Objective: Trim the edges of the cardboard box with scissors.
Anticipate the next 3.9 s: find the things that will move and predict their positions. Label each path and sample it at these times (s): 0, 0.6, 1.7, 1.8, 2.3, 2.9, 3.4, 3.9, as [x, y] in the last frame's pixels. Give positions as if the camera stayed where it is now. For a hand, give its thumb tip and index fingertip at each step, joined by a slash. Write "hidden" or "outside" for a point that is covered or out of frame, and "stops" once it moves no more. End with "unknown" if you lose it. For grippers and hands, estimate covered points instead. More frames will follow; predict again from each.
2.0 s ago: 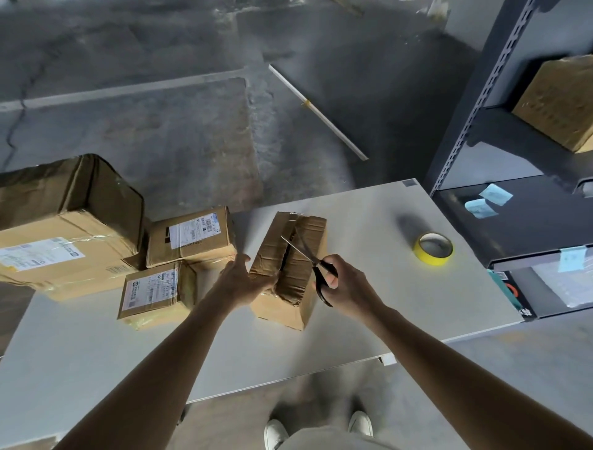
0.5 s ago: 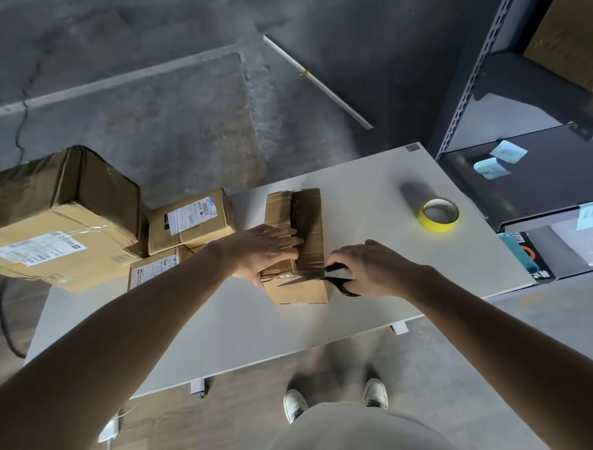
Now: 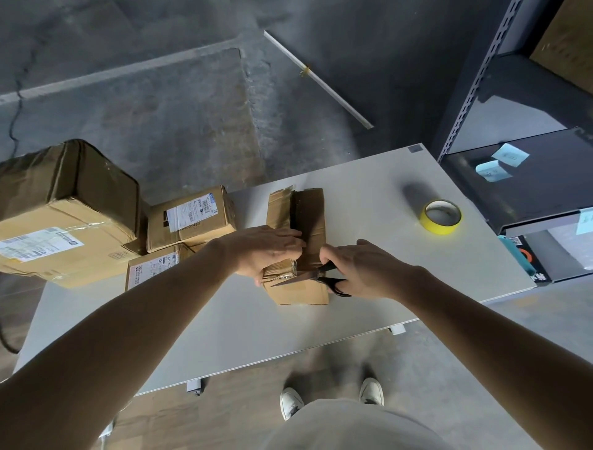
black-handled scissors: [315, 275] [313, 276] [344, 244] [349, 236] [378, 237] [386, 241] [381, 245] hidden
left hand: [261, 283]/[297, 251] [261, 285]/[299, 249] [265, 285]/[306, 233] [272, 288]/[311, 230] [321, 244]/[321, 217] [340, 235]/[328, 210] [336, 235]/[325, 207] [320, 256]/[325, 226]
right hand: [329, 280]/[326, 259] [326, 284]/[321, 265] [353, 266]/[358, 243] [354, 260]/[363, 238] [381, 258]/[389, 254] [390, 264]/[389, 263] [393, 275]/[385, 265] [352, 246]/[354, 235]

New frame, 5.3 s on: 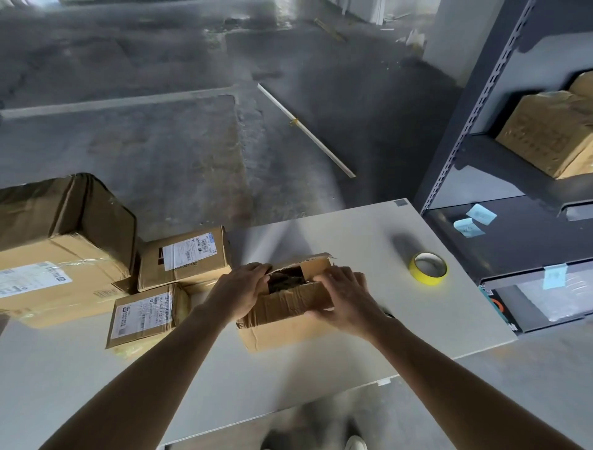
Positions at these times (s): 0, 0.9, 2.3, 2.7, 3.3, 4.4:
left hand: [266, 276]/[270, 267] [287, 288]/[271, 263] [290, 327]/[296, 269] [288, 326]/[296, 268] [292, 334]/[304, 263] [272, 336]/[289, 262]
right hand: [307, 311]/[315, 280] [311, 316]/[308, 281] [330, 292]/[329, 268] [322, 329]/[324, 260] [318, 333]/[323, 269] [313, 325]/[310, 270]

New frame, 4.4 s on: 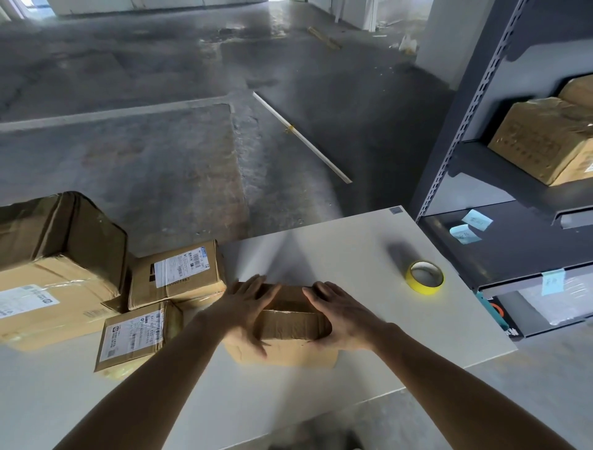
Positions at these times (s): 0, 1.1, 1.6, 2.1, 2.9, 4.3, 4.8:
left hand: [265, 355]/[282, 278] [250, 311]/[243, 275] [246, 317]/[248, 282] [249, 349]/[257, 281] [264, 351]/[270, 285] [293, 339]/[298, 309] [297, 340]/[300, 308]
right hand: [307, 343]/[304, 285] [282, 350]/[279, 283] [283, 350]/[279, 285] [289, 355]/[283, 284] [290, 344]/[285, 285] [319, 297]/[319, 285] [322, 301]/[318, 281]

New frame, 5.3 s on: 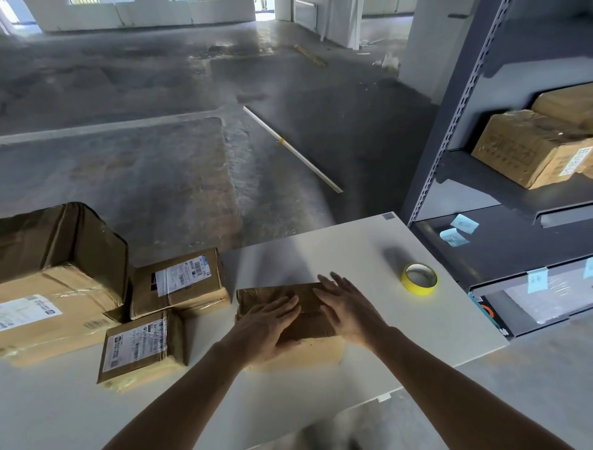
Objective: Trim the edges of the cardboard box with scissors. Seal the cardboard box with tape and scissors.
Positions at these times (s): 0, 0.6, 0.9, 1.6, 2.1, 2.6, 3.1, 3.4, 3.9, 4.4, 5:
small oblong cardboard box with crumpled flaps: [292, 325] [287, 325] [288, 323] [298, 294] [296, 302] stops
yellow tape roll: [419, 278] [419, 278] [419, 278] [419, 278] [419, 278] [419, 278] [417, 274] [395, 253] [341, 245] [291, 264] [280, 262]
left hand: [303, 341]/[301, 300] [276, 349]/[282, 303] [280, 347]/[282, 303] [302, 321]/[291, 285] [359, 255]/[354, 249] [398, 264]/[391, 265] [394, 262]/[386, 263] [380, 250]/[376, 241] [327, 223]/[327, 221] [279, 252]/[284, 241] [272, 254]/[272, 250]
right hand: [321, 303]/[313, 285] [305, 327]/[310, 296] [313, 338]/[316, 291] [321, 309]/[319, 265] [378, 255]/[376, 249] [414, 283]/[419, 270] [417, 291]/[411, 282] [396, 269]/[398, 269] [346, 263]/[348, 258] [293, 282]/[298, 278] [276, 266]/[279, 267]

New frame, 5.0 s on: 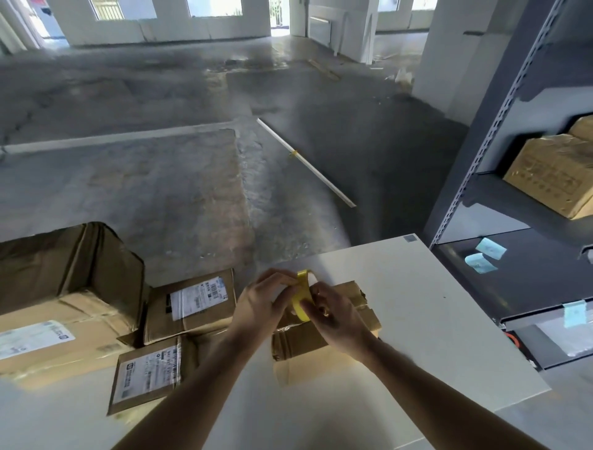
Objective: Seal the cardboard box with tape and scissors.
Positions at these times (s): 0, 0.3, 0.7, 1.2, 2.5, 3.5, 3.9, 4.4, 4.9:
yellow tape roll: [305, 295] [318, 288] [335, 283] [340, 290] [339, 306] [314, 298] [317, 299] [304, 308] [303, 317]
left hand: [296, 286]/[296, 281] [303, 265]/[305, 267] [307, 254]/[307, 257] [298, 242]/[297, 245] [284, 278]/[285, 279] [258, 327]/[257, 323] [252, 321]/[252, 322] [253, 336]/[256, 338] [267, 344]/[270, 346]
right hand: [300, 299]/[304, 300] [316, 306]/[320, 303] [329, 288]/[332, 287] [326, 277]/[340, 304] [333, 329]/[332, 315] [326, 319]/[320, 310] [329, 322]/[324, 306] [295, 316]/[302, 298] [292, 324]/[300, 304]

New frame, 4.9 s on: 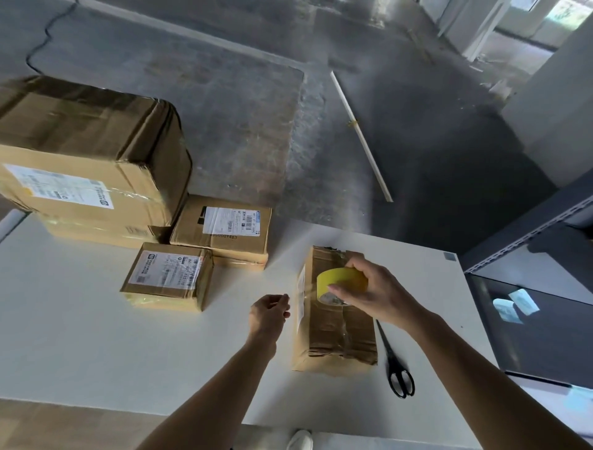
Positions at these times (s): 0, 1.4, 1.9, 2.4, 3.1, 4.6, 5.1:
small oblong cardboard box with crumpled flaps: [335, 314] [339, 313] [316, 299] stops
yellow tape roll: [341, 286] [342, 288] [324, 269] [331, 269] [327, 270] [356, 299] [369, 322]
left hand: [284, 294]/[285, 297] [317, 282]/[322, 286] [337, 287]/[314, 262] [341, 294]/[318, 259] [340, 326]/[306, 261] [340, 319]/[334, 266] [342, 316]/[337, 274]
right hand: [331, 288]/[341, 272] [353, 267]/[350, 263] [340, 265]/[342, 266] [346, 269]/[348, 269] [338, 270]/[331, 279] [356, 271]/[362, 304] [369, 291]/[374, 321]

